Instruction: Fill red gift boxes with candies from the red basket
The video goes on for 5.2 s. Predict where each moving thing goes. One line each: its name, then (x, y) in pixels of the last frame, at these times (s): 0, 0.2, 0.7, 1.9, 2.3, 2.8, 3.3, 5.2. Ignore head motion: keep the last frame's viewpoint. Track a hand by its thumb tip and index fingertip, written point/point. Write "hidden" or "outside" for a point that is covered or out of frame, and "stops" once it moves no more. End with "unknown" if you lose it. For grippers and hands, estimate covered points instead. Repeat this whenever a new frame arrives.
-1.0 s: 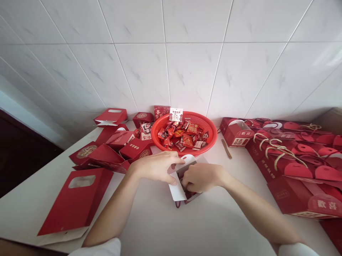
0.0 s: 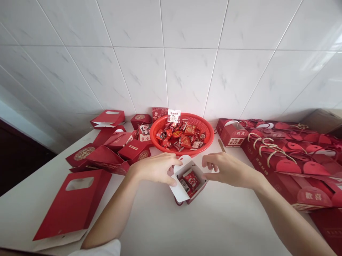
red gift box with red cord handles: (189, 183) (189, 183) (189, 183) (198, 183) (199, 187) (202, 184) (203, 186) hidden
left hand: (174, 185)/(180, 172) (178, 185)/(182, 170) (181, 178)/(188, 161) (196, 183)/(197, 173) (197, 182)/(201, 176) (195, 173)/(201, 156) (198, 186)/(202, 180) (210, 187)/(205, 186)
right hand: (204, 175)/(205, 171) (208, 191)/(206, 176) (199, 191)/(198, 179) (209, 162)/(215, 170) (200, 180)/(199, 180) (205, 175)/(204, 178) (205, 177)/(210, 182) unknown

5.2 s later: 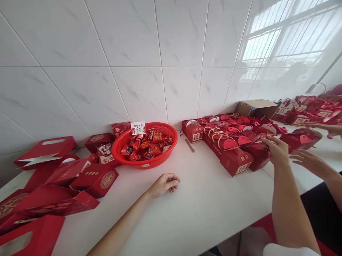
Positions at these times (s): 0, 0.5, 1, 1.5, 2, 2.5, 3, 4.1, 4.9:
red gift box with round gold emblem: (96, 180) (96, 180) (96, 180) (99, 182) (117, 192) (164, 179) (164, 177) (163, 188) (161, 192)
left hand: (181, 183)/(179, 184) (182, 184)/(181, 184) (115, 158)/(109, 158) (94, 192)/(73, 186) (110, 181)/(97, 180) (161, 194)/(161, 199) (171, 196)/(165, 197) (163, 203)/(163, 178) (157, 201)/(152, 182)

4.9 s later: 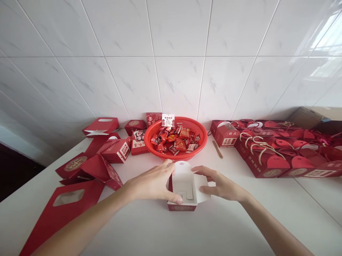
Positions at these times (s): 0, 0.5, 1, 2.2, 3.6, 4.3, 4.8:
red gift box with round gold emblem: (183, 191) (180, 189) (178, 183) stops
red and gold candy packets: hidden hidden hidden (185, 131) (197, 128) stops
left hand: (181, 202)/(177, 179) (169, 197)/(165, 189) (168, 178)/(162, 176) (181, 144)/(178, 144) (184, 145)/(188, 144) (167, 160)/(167, 153) (173, 147)/(176, 145)
right hand: (201, 189)/(191, 173) (197, 190)/(190, 173) (195, 189)/(193, 172) (188, 125)/(189, 129) (198, 123)/(200, 124) stops

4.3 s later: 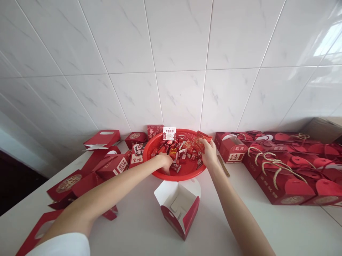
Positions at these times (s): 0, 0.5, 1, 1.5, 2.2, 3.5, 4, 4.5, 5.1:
left hand: (167, 179)/(167, 170) (174, 163)/(177, 161) (173, 151)/(179, 148) (183, 164)/(187, 163) (180, 152)/(184, 149) (184, 142)/(186, 135) (186, 130)/(187, 133) (178, 155)/(184, 156) (178, 160)/(178, 159)
right hand: (199, 138)/(203, 139) (199, 138)/(202, 139) (199, 138)/(202, 139) (199, 138)/(202, 139) (199, 138)/(201, 138) (197, 137)/(197, 138) (194, 139)/(195, 141) (199, 137)/(200, 138) (200, 136)/(201, 137)

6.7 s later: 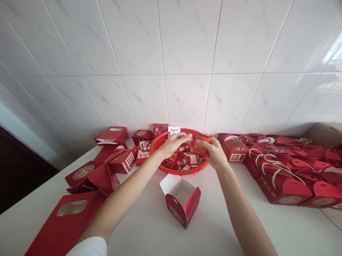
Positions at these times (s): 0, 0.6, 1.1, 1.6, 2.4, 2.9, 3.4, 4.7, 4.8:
red gift box with round gold emblem: (182, 201) (182, 201) (182, 201) (182, 201) (183, 203) (184, 206) (184, 208) (202, 218) (201, 217)
red and gold candy packets: (201, 146) (205, 156) (205, 157) (213, 159) (188, 163) (186, 196) (182, 202) hidden hidden
small red wrapped candy: (188, 141) (187, 152) (189, 150) (181, 172) (180, 198) hidden hidden hidden hidden
left hand: (196, 136)/(187, 142) (191, 148)/(183, 154) (189, 149)/(184, 157) (180, 175)/(185, 169) (171, 212)/(177, 183) (170, 212)/(174, 191) (170, 216)/(175, 194) (198, 231)/(206, 225) (198, 224)/(203, 211)
right hand: (196, 140)/(196, 138) (200, 153)/(198, 146) (200, 154)/(197, 150) (205, 158)/(202, 153) (183, 169)/(182, 166) (181, 195)/(175, 192) (190, 200)/(183, 199) (214, 198)/(210, 197) (212, 203)/(208, 204)

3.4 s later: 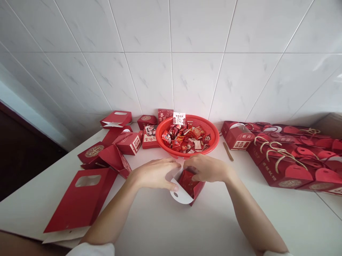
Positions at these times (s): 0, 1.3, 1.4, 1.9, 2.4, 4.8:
red gift box with round gold emblem: (189, 185) (206, 194) (205, 193) (206, 189) (206, 183) hidden
left hand: (178, 190)/(181, 173) (203, 202)/(210, 198) (203, 197)/(208, 188) (207, 183)/(212, 174) (206, 184)/(207, 170) (194, 125)/(198, 118)
right hand: (195, 178)/(189, 177) (219, 176)/(215, 176) (217, 181)/(212, 182) (214, 182)/(212, 177) (212, 184)/(212, 172) (254, 173)/(256, 162)

